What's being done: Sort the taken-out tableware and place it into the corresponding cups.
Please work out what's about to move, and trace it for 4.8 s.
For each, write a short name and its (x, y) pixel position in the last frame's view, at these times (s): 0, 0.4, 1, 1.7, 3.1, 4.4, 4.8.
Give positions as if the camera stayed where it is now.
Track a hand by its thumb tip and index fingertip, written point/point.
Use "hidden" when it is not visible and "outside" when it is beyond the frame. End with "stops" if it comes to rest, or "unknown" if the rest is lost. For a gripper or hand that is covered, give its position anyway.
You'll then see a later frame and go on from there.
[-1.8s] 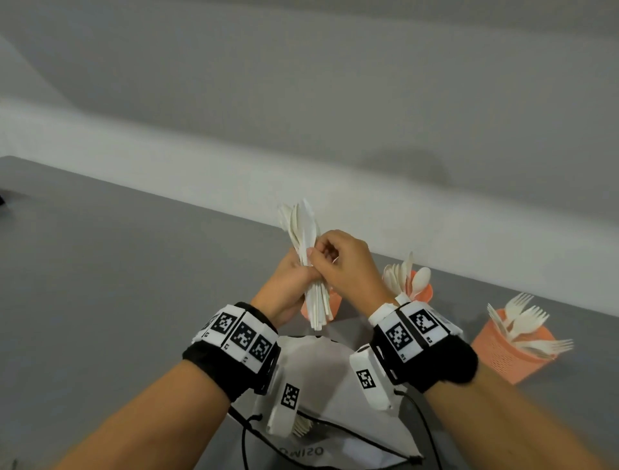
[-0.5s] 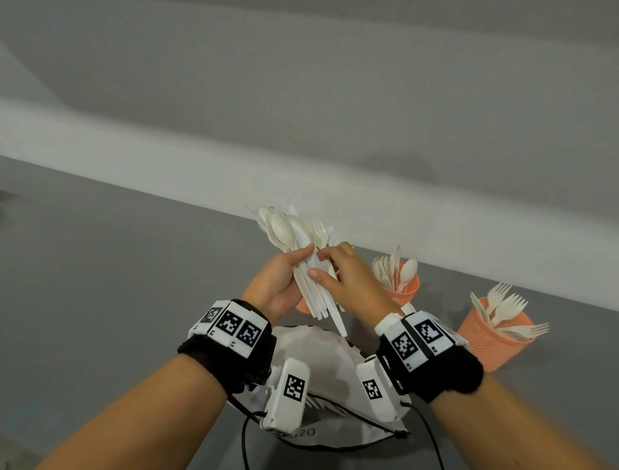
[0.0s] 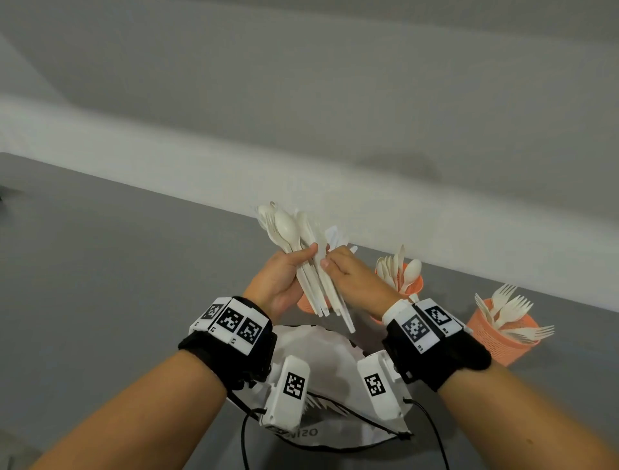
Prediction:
bunch of white plastic cutlery: (298, 257) (303, 253) (303, 249) (304, 255) (281, 249) (383, 262) (404, 268)
white plastic knife: (331, 276) (339, 265) (343, 267) (337, 257) (310, 250) hidden hidden
left hand: (319, 245)/(331, 237) (323, 237)/(331, 231) (322, 239)/(324, 226) (323, 239)/(325, 236) (298, 234)/(298, 234) (366, 224)/(366, 241) (320, 180)/(320, 186)
right hand: (321, 258)/(322, 273) (324, 245)/(328, 267) (315, 251)/(318, 257) (314, 245)/(311, 252) (310, 225)/(322, 208) (357, 278)/(359, 262) (381, 271)/(392, 282)

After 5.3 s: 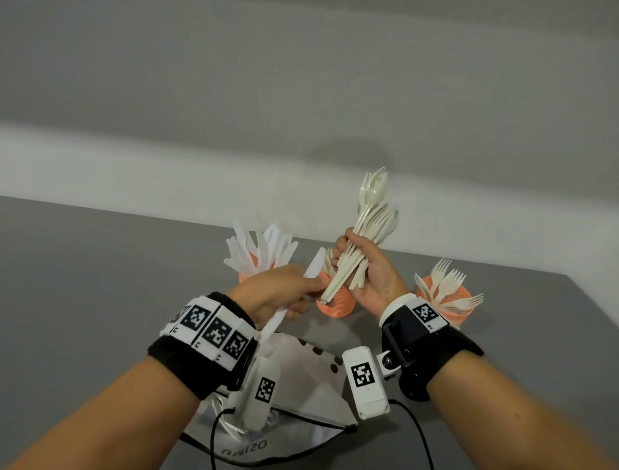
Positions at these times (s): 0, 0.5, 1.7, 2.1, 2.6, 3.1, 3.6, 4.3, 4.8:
bunch of white plastic cutlery: (360, 237) (356, 245) (336, 241) (329, 249) (326, 250) (338, 250) (344, 244) (342, 260) (310, 240)
pair of white plastic knives: (293, 294) (281, 298) (305, 218) (281, 203) (269, 230) (230, 185) (270, 228) hidden hidden
left hand: (329, 278)/(330, 294) (323, 276)/(319, 292) (323, 219)/(320, 229) (305, 205)/(306, 211) (302, 203)/(294, 221) (232, 158)/(240, 166) (272, 220)/(273, 217) (343, 271)/(358, 253) (330, 227)/(331, 229)
right hand: (341, 232)/(343, 247) (343, 229)/(342, 235) (315, 259)/(324, 236) (310, 269)/(315, 245) (310, 275)/(317, 251) (326, 275)/(329, 249) (328, 264)/(331, 244) (316, 278)/(326, 277) (334, 270)/(322, 272)

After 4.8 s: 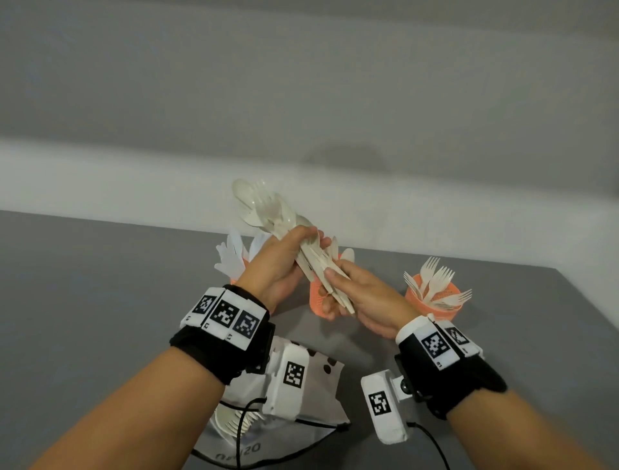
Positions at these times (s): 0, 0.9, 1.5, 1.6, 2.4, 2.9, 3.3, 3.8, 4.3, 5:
bunch of white plastic cutlery: (298, 242) (357, 267) (372, 263) (370, 263) (381, 272) (374, 258) (372, 263) (357, 273) (357, 272) (357, 278)
few white plastic forks: hidden hidden hidden (395, 240) (429, 244) (395, 233) (472, 206) (449, 265) (438, 273) (438, 273)
left hand: (317, 228)/(317, 231) (377, 265)/(382, 259) (395, 282)/(386, 265) (400, 283)/(389, 260) (407, 260)/(414, 268) (392, 271)/(383, 252) (393, 272)/(380, 258) (379, 257)/(378, 265) (377, 267)/(381, 250) (373, 271)/(390, 262)
right hand: (322, 270)/(311, 273) (378, 287)/(373, 279) (383, 250)/(391, 239) (384, 252)/(394, 228) (411, 231)/(408, 236) (375, 241)/(379, 251) (452, 191)/(440, 196) (427, 246)/(441, 240) (425, 245)/(444, 222) (367, 281)/(372, 281)

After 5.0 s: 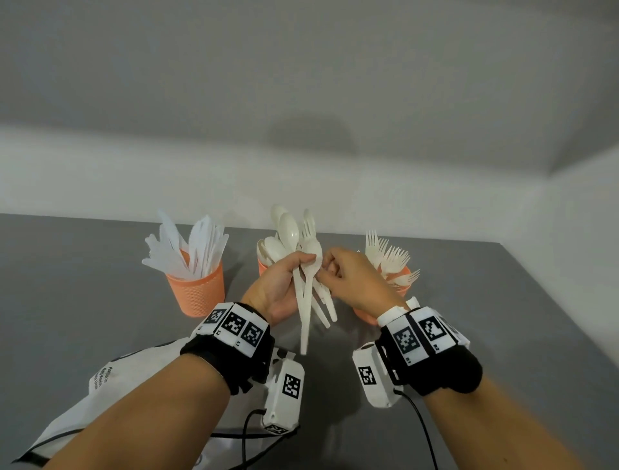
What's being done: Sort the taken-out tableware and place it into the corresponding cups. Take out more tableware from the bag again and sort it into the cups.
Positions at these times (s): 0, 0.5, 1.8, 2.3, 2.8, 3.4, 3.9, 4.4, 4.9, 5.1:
bunch of white plastic cutlery: (302, 266) (299, 268) hidden hidden (290, 246) stops
bunch of white plastic cutlery: hidden hidden hidden hidden hidden (207, 379) (226, 404) (236, 421) (228, 446) (235, 436)
white bag with black trim: (140, 392) (140, 392) (140, 392) (140, 392) (140, 392) (167, 383) (184, 397) (186, 415) (204, 412) (209, 418)
white plastic fork: (317, 271) (374, 228) hidden hidden hidden hidden hidden hidden hidden hidden
left hand: (318, 258)/(334, 248) (313, 259)/(318, 253) unknown
right hand: (312, 269)/(319, 269) (367, 232)/(366, 230) unknown

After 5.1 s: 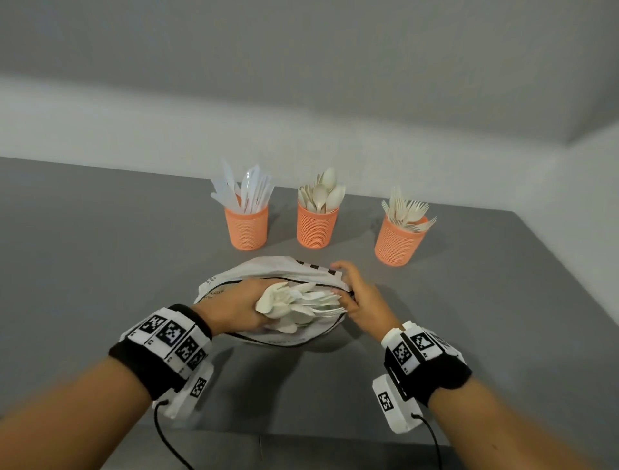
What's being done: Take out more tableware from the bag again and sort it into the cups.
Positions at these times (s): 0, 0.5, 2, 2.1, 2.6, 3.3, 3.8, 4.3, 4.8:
bunch of white plastic cutlery: (295, 304) (233, 256) (288, 227) (292, 233) (257, 231) (252, 226) (255, 226) (247, 224) (235, 216)
white bag with black trim: (275, 296) (274, 325) (267, 317) stops
bunch of white plastic knives: hidden hidden hidden hidden hidden (269, 228) (282, 220) (283, 223) (298, 214)
left hand: (289, 316)/(282, 306) (255, 271)/(265, 254) (313, 219)/(317, 218) (306, 218)/(316, 218) (280, 214)/(278, 210) (271, 208)/(275, 203) (279, 218)/(284, 215) (274, 227)/(278, 221) (259, 215)/(262, 207)
right hand: (334, 288)/(325, 269) (283, 373)/(284, 353) (288, 269)/(279, 250) (294, 269)/(286, 261) (299, 253)/(306, 245) (294, 258)/(284, 253) (294, 257)/(285, 254) (300, 250)/(284, 244) (288, 244)/(293, 244)

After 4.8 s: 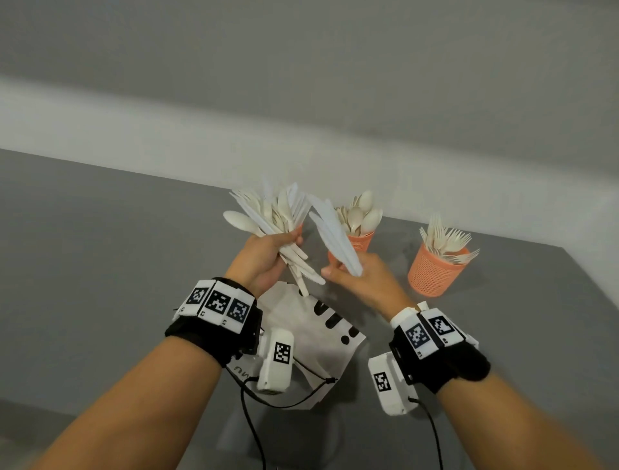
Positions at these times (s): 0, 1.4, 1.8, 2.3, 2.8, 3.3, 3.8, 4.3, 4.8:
bunch of white plastic cutlery: (275, 235) (239, 234) (234, 218) (222, 206) (237, 207) (265, 214) (307, 234) (335, 243) (347, 250)
bunch of white plastic knives: (337, 237) (386, 223) (311, 152) (297, 142) (298, 202) hidden hidden hidden hidden
small bunch of white plastic forks: hidden hidden hidden hidden hidden (291, 210) (352, 230) (372, 232) (384, 247)
left hand: (297, 235)/(301, 228) (263, 229)/(262, 224) (255, 220)/(254, 218) (243, 209)/(244, 203) (257, 213)/(261, 206) (283, 217)/(291, 205) (325, 243)/(333, 229) (356, 246)/(370, 246) (364, 254)/(382, 246)
right hand: (324, 267)/(329, 268) (369, 213)/(360, 217) (307, 171)/(308, 181) (277, 154)/(279, 162) (267, 203)/(271, 195) (279, 194)/(276, 203) (332, 199)/(330, 205) (359, 228)/(352, 229) (362, 247)/(360, 245)

